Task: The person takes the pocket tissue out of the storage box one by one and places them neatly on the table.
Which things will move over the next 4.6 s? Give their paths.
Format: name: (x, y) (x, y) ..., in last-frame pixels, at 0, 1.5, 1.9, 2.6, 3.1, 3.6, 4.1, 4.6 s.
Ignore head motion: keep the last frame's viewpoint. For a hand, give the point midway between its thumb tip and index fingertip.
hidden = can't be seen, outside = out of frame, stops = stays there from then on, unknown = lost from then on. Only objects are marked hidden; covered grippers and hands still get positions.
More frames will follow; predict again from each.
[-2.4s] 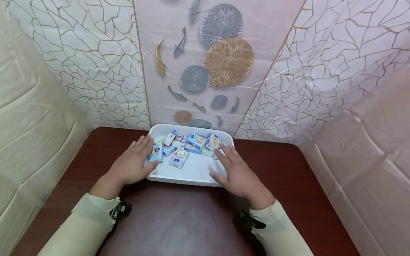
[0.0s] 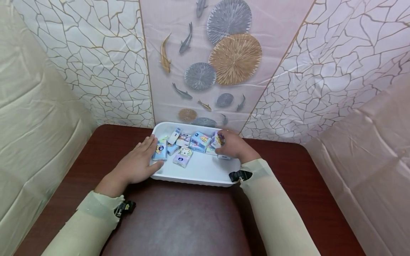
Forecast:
purple pocket tissue pack: (218, 140) (216, 142) (217, 143) (225, 140) (233, 145) (242, 149) (250, 150) (249, 155)
right hand: (221, 142) (220, 141) (220, 142) (227, 140) (236, 146) (245, 147) (252, 148) (253, 154)

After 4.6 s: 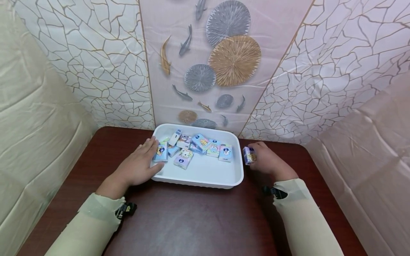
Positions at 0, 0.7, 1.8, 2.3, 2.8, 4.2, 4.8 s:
right hand: (253, 154) (251, 157) (250, 158) (251, 150) (242, 149) (213, 145) (208, 143)

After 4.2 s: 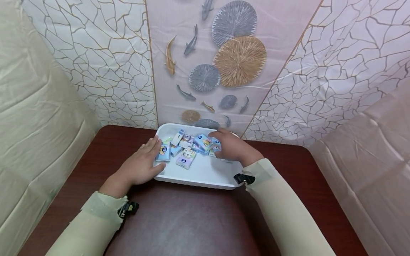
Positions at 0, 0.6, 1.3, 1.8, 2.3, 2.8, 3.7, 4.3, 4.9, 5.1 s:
blue pocket tissue pack with yellow cartoon: (203, 142) (203, 142) (202, 144) (201, 145) (203, 146) (209, 147) (216, 144) (232, 142) (248, 143) (252, 144)
right hand: (216, 145) (211, 143) (207, 145) (206, 145) (209, 147) (214, 146) (220, 145) (235, 142) (250, 144) (255, 144)

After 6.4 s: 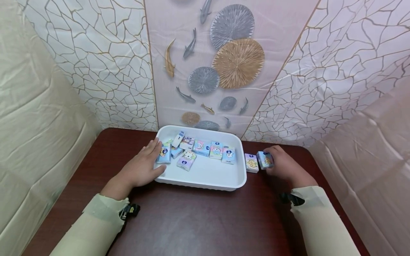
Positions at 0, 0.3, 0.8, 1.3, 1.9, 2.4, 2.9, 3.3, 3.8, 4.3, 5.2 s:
right hand: (268, 159) (268, 162) (267, 163) (266, 163) (265, 163) (265, 164) (265, 159) (256, 157) (247, 156) (240, 153) (230, 150)

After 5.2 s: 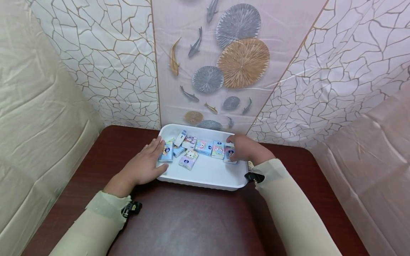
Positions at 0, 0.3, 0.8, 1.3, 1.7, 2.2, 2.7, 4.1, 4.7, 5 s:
light blue and pink pocket tissue pack: (231, 154) (231, 154) (229, 155) (228, 155) (228, 155) (228, 155) (228, 149) (251, 149) (262, 152) (268, 155)
right hand: (232, 150) (232, 151) (232, 153) (232, 154) (231, 154) (231, 153) (231, 150) (252, 149) (263, 152) (269, 155)

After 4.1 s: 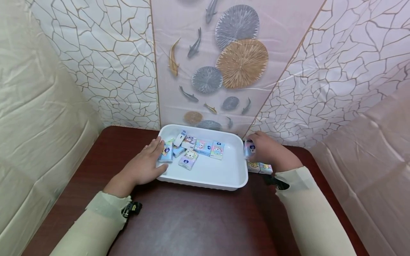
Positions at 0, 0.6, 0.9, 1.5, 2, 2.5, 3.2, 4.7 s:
light blue and pink pocket tissue pack: (250, 149) (261, 152) (268, 155) (276, 161) (275, 163) (273, 164) (274, 164) hidden
right hand: (251, 149) (262, 152) (269, 154) (278, 159) (277, 162) (274, 163) (273, 164) (240, 151)

